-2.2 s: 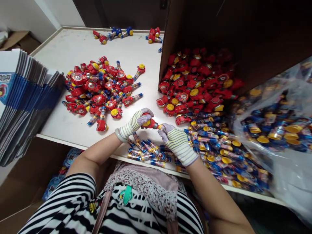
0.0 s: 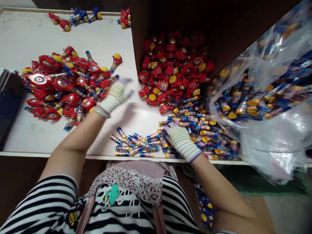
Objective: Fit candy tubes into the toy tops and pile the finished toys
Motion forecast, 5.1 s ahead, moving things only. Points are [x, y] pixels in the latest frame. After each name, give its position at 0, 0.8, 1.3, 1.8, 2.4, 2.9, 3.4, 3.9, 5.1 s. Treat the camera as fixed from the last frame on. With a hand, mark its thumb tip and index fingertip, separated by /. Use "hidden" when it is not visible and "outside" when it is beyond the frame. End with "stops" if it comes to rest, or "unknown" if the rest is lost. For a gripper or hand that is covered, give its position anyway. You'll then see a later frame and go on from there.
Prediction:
red toy top with yellow cap: hidden [149, 116] [141, 119] [136, 122] [129, 127] [110, 100] [12, 59] stops
blue candy tube: hidden [166, 119] [157, 125] [149, 133] [153, 131] [135, 102] hidden hidden hidden
red toy top with yellow cap: hidden hidden hidden hidden hidden hidden hidden [144, 113] [135, 121]
blue candy tube: hidden hidden hidden hidden hidden hidden hidden [163, 120] [147, 131]
left hand: [138, 92]/[137, 84] [150, 125]/[154, 116] [145, 111]/[144, 115] [146, 120]/[143, 119] [146, 120]/[142, 119] [130, 105]/[127, 101] unknown
right hand: [166, 134]/[164, 129] [165, 120]/[164, 114] [154, 126]/[154, 121] [149, 128]/[145, 139] [149, 128]/[147, 134] [158, 123]/[155, 121] [163, 123]/[161, 121] [161, 123]/[158, 116] [145, 131]/[145, 136]

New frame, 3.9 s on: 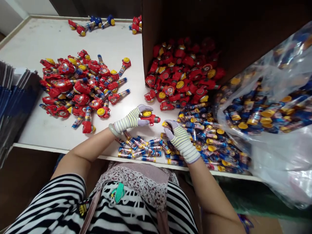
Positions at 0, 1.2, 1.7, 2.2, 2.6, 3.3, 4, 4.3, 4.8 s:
red toy top with yellow cap: [149, 118] [140, 125] [115, 100] hidden hidden hidden hidden hidden hidden
blue candy tube: [168, 126] [151, 136] [133, 107] hidden hidden hidden hidden hidden hidden
red toy top with yellow cap: [150, 96] [150, 96] [150, 96] [150, 96] [143, 102] [143, 115] [104, 86] hidden hidden
blue candy tube: hidden [156, 114] [156, 114] [153, 115] [160, 120] [154, 126] [123, 91] hidden hidden
left hand: [151, 122]/[153, 111] [142, 129]/[147, 120] [119, 103]/[117, 93] unknown
right hand: [165, 129]/[163, 122] [149, 135]/[148, 141] [146, 128]/[145, 123] [154, 116]/[152, 112] [160, 123]/[158, 119] [152, 126]/[152, 122] [162, 127]/[163, 119] [179, 126]/[179, 121] [171, 121]/[169, 116]

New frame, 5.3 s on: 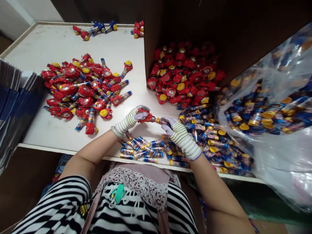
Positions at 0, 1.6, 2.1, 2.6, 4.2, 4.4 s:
red toy top with yellow cap: hidden hidden [154, 110] [150, 126] [144, 125] [144, 121]
blue candy tube: hidden hidden [171, 124] [160, 123] [156, 138] [157, 128]
right hand: [162, 124]/[160, 118] [179, 126]/[177, 127] [167, 126]/[166, 121] [157, 121]/[156, 119] [154, 130]/[150, 143] [152, 128]/[153, 134]

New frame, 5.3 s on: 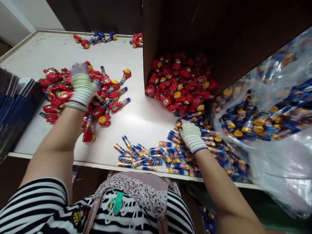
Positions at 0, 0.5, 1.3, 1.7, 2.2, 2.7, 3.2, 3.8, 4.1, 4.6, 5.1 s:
red toy top with yellow cap: [151, 90] [151, 91] [143, 123] [145, 128] [91, 83] hidden hidden hidden hidden hidden hidden
blue candy tube: hidden [170, 127] [156, 131] [154, 139] [110, 83] hidden hidden hidden hidden hidden hidden
red toy top with yellow cap: hidden hidden hidden hidden hidden [164, 103] [148, 114] [144, 123] [144, 123] [107, 99] [66, 70]
blue candy tube: hidden hidden hidden hidden hidden hidden [163, 128] [154, 136] [152, 136] hidden hidden
left hand: [109, 78]/[102, 73] [149, 98]/[151, 94] [151, 119]/[148, 120] [152, 124]/[149, 123] [97, 80]/[93, 80] [159, 104]/[164, 100] [154, 112]/[153, 105] [148, 118]/[148, 115] [147, 120]/[145, 116] unknown
right hand: [181, 128]/[182, 123] [166, 128]/[165, 123] [154, 133]/[155, 129] [152, 134]/[149, 140] [157, 125]/[158, 118] [167, 118]/[164, 115] [161, 129]/[159, 123] [151, 134]/[148, 137] [151, 133]/[147, 137] [148, 136]/[146, 130] [172, 134]/[168, 129]

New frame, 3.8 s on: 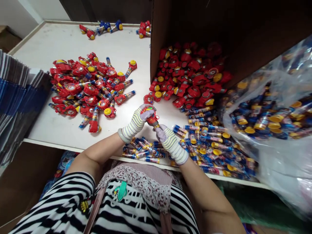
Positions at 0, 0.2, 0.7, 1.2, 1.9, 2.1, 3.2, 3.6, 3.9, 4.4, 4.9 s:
red toy top with yellow cap: [150, 116] [149, 116] [113, 90] [72, 61] [72, 61] [72, 61] [72, 61] hidden hidden hidden hidden
red toy top with yellow cap: [149, 99] [149, 99] [149, 99] [149, 99] [148, 115] [150, 117] [116, 90] [53, 54] hidden hidden hidden
blue candy tube: hidden hidden hidden hidden [162, 124] [161, 125] [135, 96] hidden hidden hidden hidden
red toy top with yellow cap: hidden hidden hidden hidden [155, 96] [155, 96] [155, 96] [155, 96] [156, 90] [152, 113] [151, 117]
blue candy tube: hidden hidden hidden hidden hidden hidden hidden hidden [173, 127] [164, 125] [161, 127]
right hand: [156, 127]/[153, 130] [156, 126]/[152, 131] [153, 129]/[151, 123] [177, 129]/[173, 124] [158, 126]/[158, 122] [158, 127]/[160, 124] [162, 126]/[159, 122] [177, 131]/[172, 126] [174, 127]/[173, 124] [162, 124]/[160, 119] [160, 128]/[159, 122]

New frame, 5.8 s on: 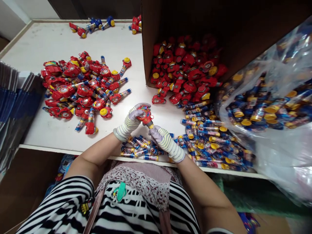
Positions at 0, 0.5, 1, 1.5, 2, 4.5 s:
red toy top with yellow cap: [158, 99] [158, 99] [159, 105] [146, 113] [149, 118] hidden
blue candy tube: hidden [188, 121] [172, 125] [161, 121] [158, 130] hidden
right hand: [148, 127]/[146, 131] [186, 124]/[184, 120] [173, 122]/[172, 119] [160, 124]/[158, 119] [155, 129]/[153, 134] [154, 124]/[154, 116]

